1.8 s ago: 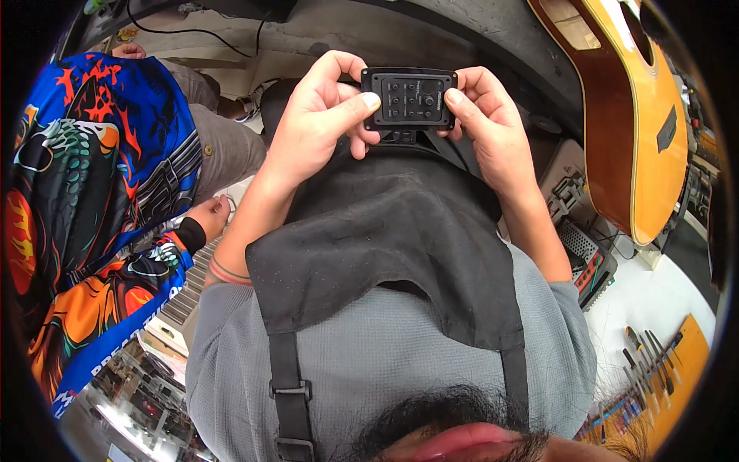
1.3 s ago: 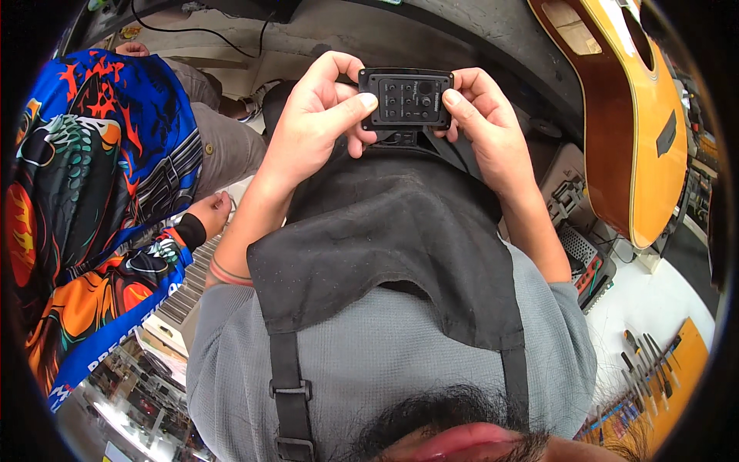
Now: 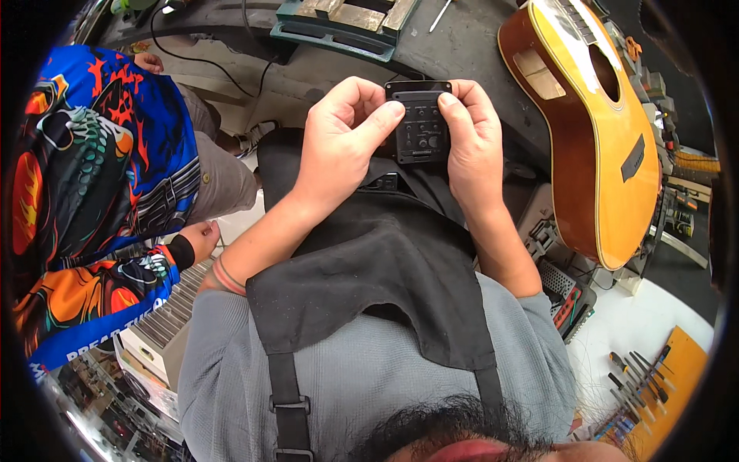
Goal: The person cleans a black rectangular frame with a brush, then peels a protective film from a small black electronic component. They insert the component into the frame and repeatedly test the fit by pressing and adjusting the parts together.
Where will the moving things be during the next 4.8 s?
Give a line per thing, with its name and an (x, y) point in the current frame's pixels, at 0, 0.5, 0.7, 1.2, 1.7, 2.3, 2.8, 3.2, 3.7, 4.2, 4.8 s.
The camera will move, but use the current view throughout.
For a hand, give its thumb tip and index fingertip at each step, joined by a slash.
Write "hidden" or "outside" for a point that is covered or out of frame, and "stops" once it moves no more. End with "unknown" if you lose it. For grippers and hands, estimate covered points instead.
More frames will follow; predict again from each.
black guitar preamp with frame: (419, 121) (405, 130) (409, 137) (440, 140) (462, 130) (458, 104) (445, 104) (438, 130) (436, 125) (443, 138) (437, 134)
left hand: (397, 106)/(389, 108) (383, 112)/(376, 112) (388, 120)/(382, 117) (418, 139)/(411, 125) (443, 125)/(439, 115) (430, 115)/(436, 98) (420, 115)/(422, 103) (411, 145)/(410, 132) (416, 147)/(416, 129) (423, 161)/(425, 142) (420, 160)/(414, 144)
right hand: (441, 94)/(436, 94) (433, 117)/(434, 109) (437, 123)/(436, 118) (467, 128)/(461, 121) (483, 120)/(479, 116) (446, 115)/(482, 118) (446, 113)/(479, 112) (440, 141)/(476, 140) (452, 135)/(461, 126) (456, 144)/(465, 134) (450, 144)/(460, 130)

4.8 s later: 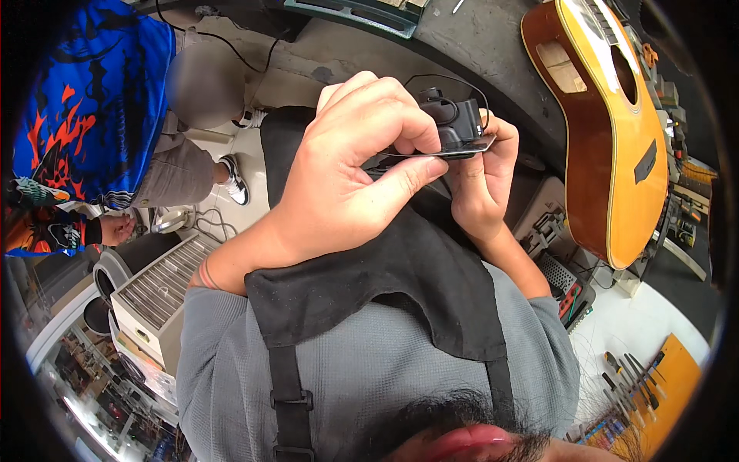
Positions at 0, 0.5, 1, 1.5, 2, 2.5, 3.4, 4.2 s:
black guitar preamp with frame: (448, 132) (445, 117) (439, 112) (421, 107) (429, 111) (442, 124) (434, 92) (394, 122)
left hand: (427, 166)/(421, 148) (422, 146)/(410, 128) (412, 135)/(396, 119) (401, 135)/(385, 113) (413, 142)/(421, 121) (405, 166)/(433, 173) (396, 132)/(420, 118) (373, 116)/(366, 103)
right hand: (463, 142)/(475, 126) (460, 137)/(475, 119) (453, 133)/(468, 119) (441, 134)/(465, 121) (449, 137)/(468, 126) (449, 170)/(464, 160) (458, 131)/(468, 116) (428, 118)/(421, 121)

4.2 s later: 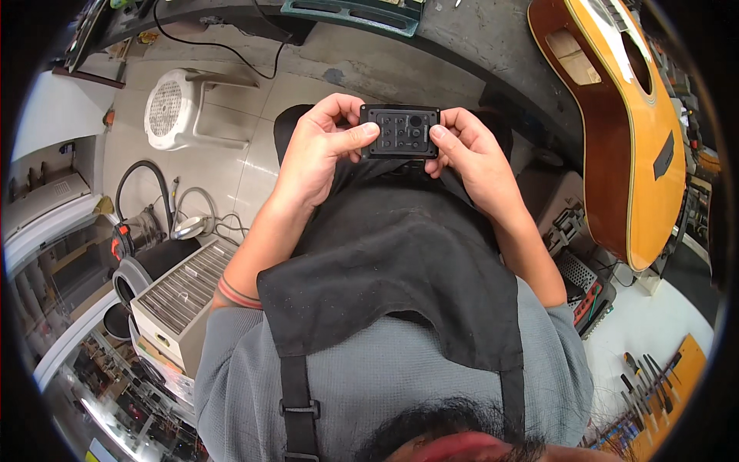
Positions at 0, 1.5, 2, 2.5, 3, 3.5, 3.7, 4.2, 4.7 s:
black guitar preamp with frame: (400, 132) (415, 140) (416, 139) (419, 137) (421, 142) (423, 139) (419, 138) (423, 138) (416, 161)
left hand: (377, 127)/(369, 113) (385, 137)/(378, 117) (381, 136)/(377, 115) (386, 131)/(380, 112) (390, 136)/(380, 117) (393, 135)/(384, 117) (391, 134)/(383, 115) (395, 133)/(386, 117) (411, 170)/(404, 152)
right hand: (435, 126)/(429, 128) (437, 178)/(444, 103) (438, 179)/(447, 107) (440, 180)/(452, 106) (470, 137)/(457, 104) (465, 141)/(458, 100) (458, 157)/(452, 103) (459, 156)/(456, 103) (430, 154)/(433, 135)

